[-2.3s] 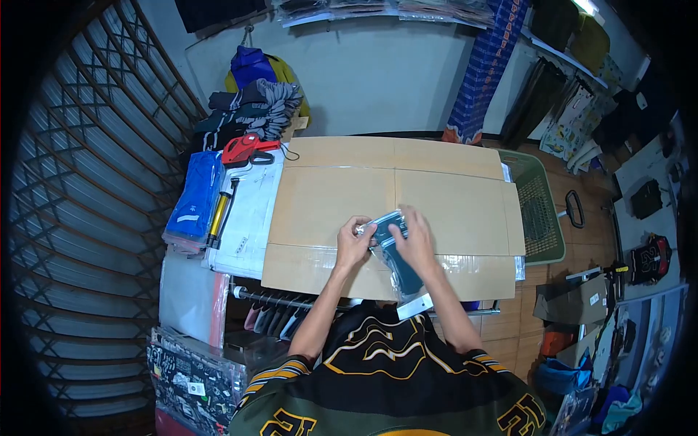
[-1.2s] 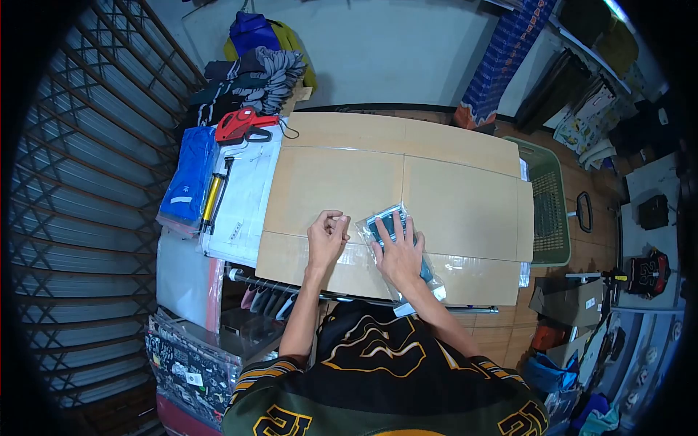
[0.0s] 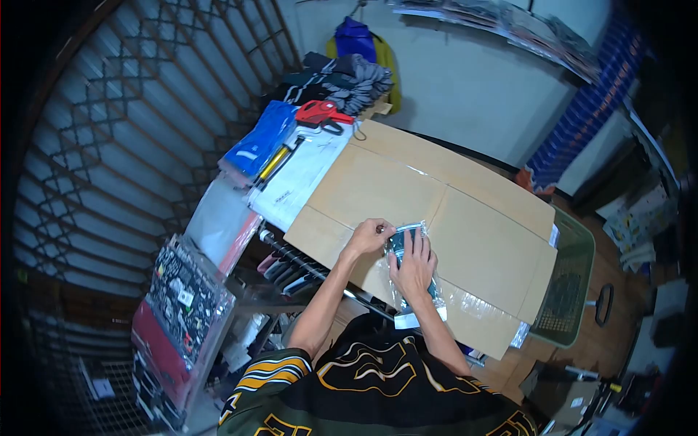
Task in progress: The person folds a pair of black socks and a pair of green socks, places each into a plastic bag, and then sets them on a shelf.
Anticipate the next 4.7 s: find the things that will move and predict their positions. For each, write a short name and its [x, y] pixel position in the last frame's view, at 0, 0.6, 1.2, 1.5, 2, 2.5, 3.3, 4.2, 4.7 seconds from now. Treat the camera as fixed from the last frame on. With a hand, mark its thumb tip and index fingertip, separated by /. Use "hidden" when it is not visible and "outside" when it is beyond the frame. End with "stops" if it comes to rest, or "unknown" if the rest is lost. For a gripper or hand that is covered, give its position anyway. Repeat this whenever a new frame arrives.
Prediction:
green socks in a plastic package: [413, 272] [352, 305] [251, 391] [223, 420] [192, 433] [167, 430] stops
left hand: [393, 229]/[389, 229] [314, 301]/[316, 300] [219, 405]/[222, 403] outside outside outside outside outside [297, 427]/[298, 427]
right hand: [392, 257]/[410, 232] [344, 292]/[355, 254] [238, 397]/[220, 371] [222, 414]/[220, 404] [192, 423]/[189, 421] [166, 429]/[162, 420] outside/[164, 425] [247, 429]/[247, 421] [274, 407]/[271, 393]

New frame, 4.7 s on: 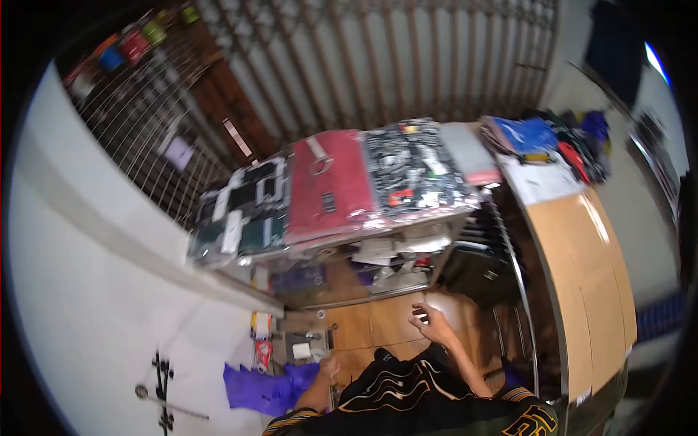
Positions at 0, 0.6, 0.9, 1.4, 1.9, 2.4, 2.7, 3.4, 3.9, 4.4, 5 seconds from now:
pair of dark gray striped socks: hidden [589, 138] [589, 138] [589, 138] [589, 138] [589, 134] [591, 124] [626, 176] [665, 237] [640, 228] [598, 259]
left hand: [338, 356]/[339, 356] [477, 304]/[475, 302] [535, 273]/[534, 270] [600, 207]/[597, 206] [604, 170]/[602, 160] [600, 151]/[596, 145] [609, 120]/[605, 115] [654, 121]/[656, 125] unknown
right hand: [409, 319]/[414, 305] [574, 306]/[588, 303] [578, 295]/[591, 298] [595, 273]/[607, 281] [597, 272]/[608, 279] [598, 272]/[608, 280] [598, 273]/[608, 280] [602, 274]/[613, 282] [610, 274]/[623, 289] [595, 272]/[609, 275] [606, 324]/[607, 326]

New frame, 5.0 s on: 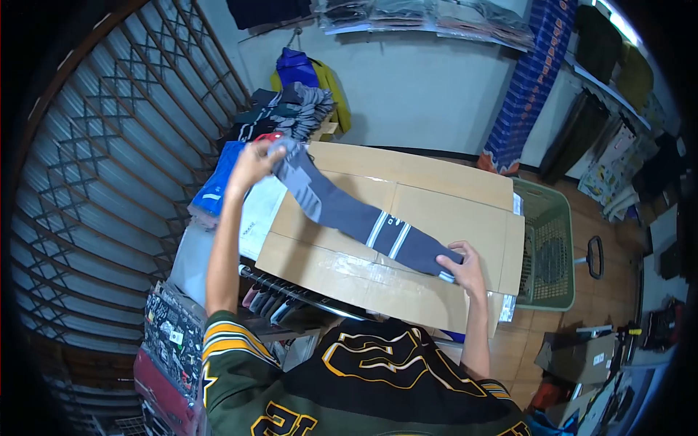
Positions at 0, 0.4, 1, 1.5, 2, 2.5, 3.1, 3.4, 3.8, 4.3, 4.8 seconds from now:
pair of dark gray striped socks: [358, 220] [371, 234] [375, 234] [386, 237] [385, 236] [385, 235] [374, 230] [365, 227] [353, 226] stops
left hand: [286, 149]/[280, 159] [324, 213]/[305, 204] [324, 213]/[309, 206] [357, 234]/[350, 212] [403, 265]/[402, 240] [408, 257]/[418, 235] [406, 260]/[418, 232] [401, 254]/[410, 230] [332, 217]/[329, 207] [332, 216]/[305, 198] [334, 217]/[308, 199]
right hand: [438, 259]/[448, 249] [448, 264]/[465, 245] [456, 255]/[466, 247] [456, 258]/[474, 243] [445, 263]/[473, 256] [447, 259]/[470, 256] [430, 240]/[452, 234] [407, 231]/[430, 223] [376, 228]/[401, 218] [385, 229]/[406, 213] [364, 252]/[379, 214]

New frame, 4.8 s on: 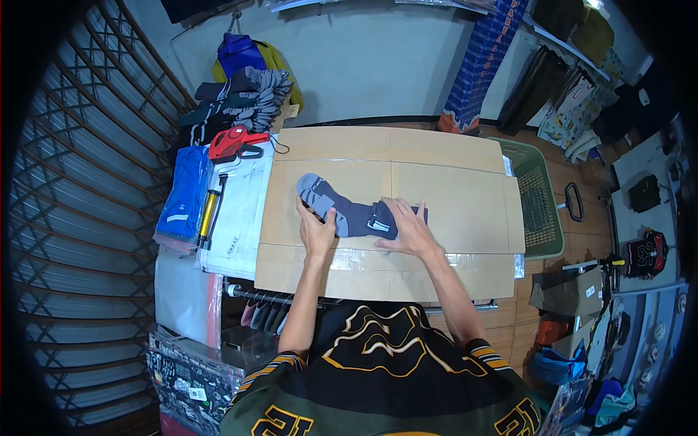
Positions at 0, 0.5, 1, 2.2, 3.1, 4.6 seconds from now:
pair of dark gray striped socks: [361, 219] [358, 219] [384, 219] stops
left hand: [333, 211]/[297, 197] [330, 209]/[297, 197] [371, 233]/[369, 215] [386, 258]/[385, 226] [331, 361]/[323, 356] [314, 413]/[313, 411]
right hand: [379, 243]/[387, 199] [381, 234]/[391, 201] [393, 237]/[413, 203] [397, 238]/[398, 216] [377, 275]/[370, 259] [315, 405]/[315, 393]

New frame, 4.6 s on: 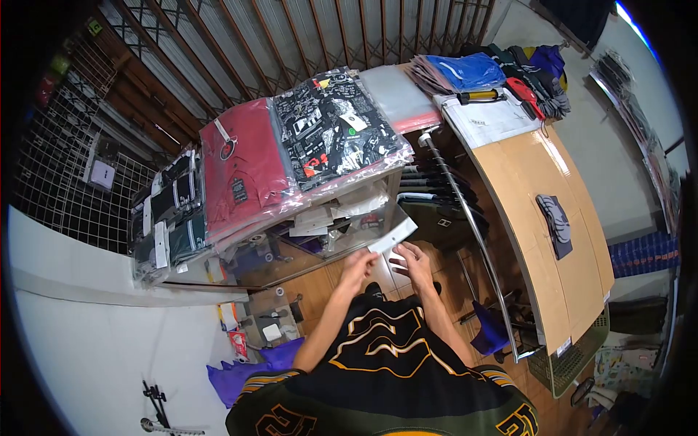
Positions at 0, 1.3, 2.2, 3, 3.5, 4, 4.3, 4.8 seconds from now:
pair of dark gray striped socks: [555, 226] [555, 226] [573, 259] [569, 257] [555, 263] [555, 258] [555, 258] [559, 248]
clear plastic bag with white header: [380, 223] [523, 205] [559, 204] [558, 201] [558, 200] [557, 195] stops
left hand: [375, 255]/[374, 253] [483, 188]/[483, 186] [542, 245]/[544, 237] [545, 234]/[545, 226] [545, 232]/[544, 229] [545, 228]/[545, 225] [545, 228]/[547, 224] [544, 229]/[548, 215]
right hand: [399, 247]/[400, 245] [564, 235]/[567, 230] [567, 272]/[581, 267] [563, 263]/[579, 251] [549, 273]/[559, 253] [546, 265]/[561, 249] [544, 262]/[560, 248] [545, 253]/[567, 243]

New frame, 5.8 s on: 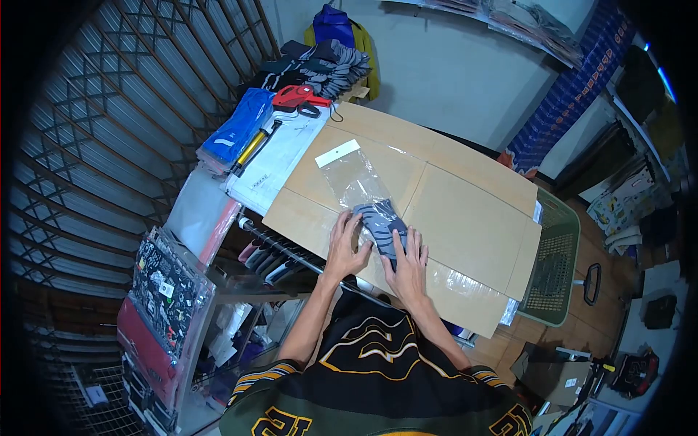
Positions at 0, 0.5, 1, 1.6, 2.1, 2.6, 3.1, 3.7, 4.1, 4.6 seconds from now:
pair of dark gray striped socks: [386, 232] [385, 227] [374, 216] [363, 199] [357, 188] [362, 192] [360, 194] [363, 197] stops
right hand: [385, 258]/[397, 231] [389, 270]/[395, 245] [385, 260]/[385, 234] [378, 243]/[373, 219] [372, 233]/[367, 213] [400, 225]/[403, 224] [388, 225]/[399, 219] [395, 232]/[389, 228] [386, 239]/[389, 236] [385, 227]/[391, 233]

